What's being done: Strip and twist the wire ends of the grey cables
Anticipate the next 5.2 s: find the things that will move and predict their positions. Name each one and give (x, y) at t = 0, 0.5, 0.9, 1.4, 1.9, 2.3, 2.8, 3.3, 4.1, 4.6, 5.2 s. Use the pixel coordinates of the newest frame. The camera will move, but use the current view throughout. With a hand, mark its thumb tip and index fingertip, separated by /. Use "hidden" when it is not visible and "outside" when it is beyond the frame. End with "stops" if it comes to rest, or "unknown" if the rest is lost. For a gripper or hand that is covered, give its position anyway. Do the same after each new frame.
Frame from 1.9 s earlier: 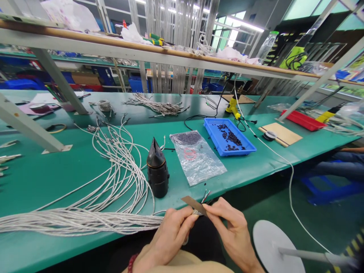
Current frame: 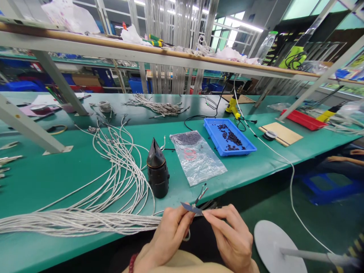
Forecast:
flat metal blade: (193, 209) (191, 209) (200, 202) (192, 209) (193, 209) (191, 211) (190, 213) (201, 203) (196, 207) (203, 206) (198, 207)
left hand: (193, 210)/(193, 227) (193, 211)/(189, 232) (196, 210)/(189, 231) (197, 210)/(190, 232) (195, 211)/(190, 234) (195, 214)/(191, 234) (198, 213)/(189, 239) (198, 215)/(189, 238) (199, 217)/(190, 237) (196, 213)/(190, 237) (196, 213)/(191, 238)

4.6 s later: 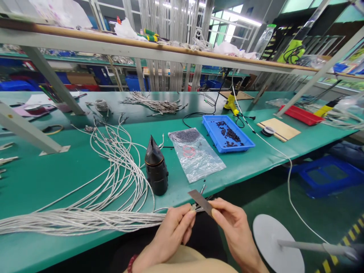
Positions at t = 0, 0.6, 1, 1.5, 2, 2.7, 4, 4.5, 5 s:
flat metal blade: (201, 202) (197, 203) (199, 210) (185, 179) (178, 185) stops
grey cable with black sleeve: (195, 208) (193, 208) (197, 203) (183, 199) (172, 211) (168, 213) (168, 213) (164, 212) (159, 212)
left hand: (195, 209)/(189, 232) (195, 209)/(190, 233) (196, 210)/(189, 234) (181, 207)/(188, 216) (164, 220)/(164, 227) (162, 217)/(165, 226) (166, 214)/(165, 226) (162, 212)/(160, 226) (159, 212)/(154, 231)
right hand: (212, 213)/(207, 207) (211, 212)/(204, 207) (213, 213)/(205, 210) (191, 184)/(191, 176) (191, 213)/(182, 198) (178, 210)/(173, 211) (175, 209)/(174, 214) (171, 209)/(169, 211) (168, 208)/(165, 214)

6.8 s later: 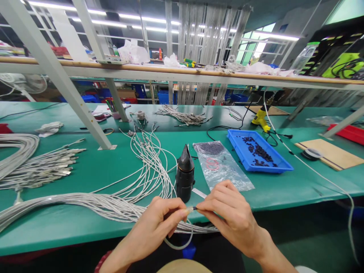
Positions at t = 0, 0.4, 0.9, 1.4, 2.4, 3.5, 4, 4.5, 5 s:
grey cable with black sleeve: (190, 209) (188, 193) (182, 152) stops
left hand: (189, 210)/(181, 229) (185, 197)/(181, 209) (178, 150)/(175, 163) (182, 150)/(178, 158) (181, 149)/(173, 160) (181, 148)/(175, 158) (181, 148)/(171, 160) (179, 149)/(177, 160) (180, 151)/(177, 156)
right hand: (200, 206)/(199, 211) (208, 193)/(205, 192) (197, 148)/(200, 158) (195, 147)/(197, 153) (195, 147)/(199, 156) (196, 147)/(198, 158) (195, 147)/(197, 156) (196, 149)/(198, 155) (196, 149)/(197, 152)

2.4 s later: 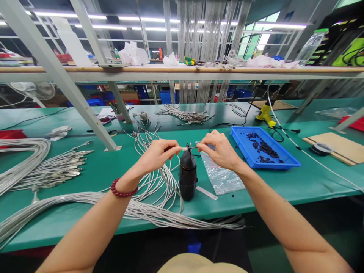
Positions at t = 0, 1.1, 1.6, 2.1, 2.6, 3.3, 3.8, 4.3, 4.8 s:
left hand: (182, 147)/(175, 159) (182, 147)/(176, 156) (182, 146)/(173, 158) (180, 147)/(179, 159) (181, 149)/(179, 154) (180, 148)/(179, 155) (182, 149)/(181, 153) (181, 149)/(179, 158) (181, 149)/(175, 159)

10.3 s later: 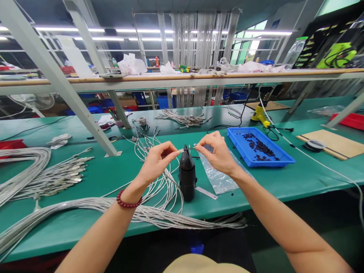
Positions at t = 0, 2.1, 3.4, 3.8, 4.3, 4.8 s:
grey cable with black sleeve: (181, 151) (134, 149) hidden hidden hidden hidden
grey cable: hidden hidden (211, 224) (234, 225) (246, 202) (234, 218)
left hand: (182, 152)/(177, 159) (135, 149)/(137, 153) (205, 223)/(208, 219) (204, 218)/(199, 233) (236, 201)/(237, 200) (226, 232)/(228, 236)

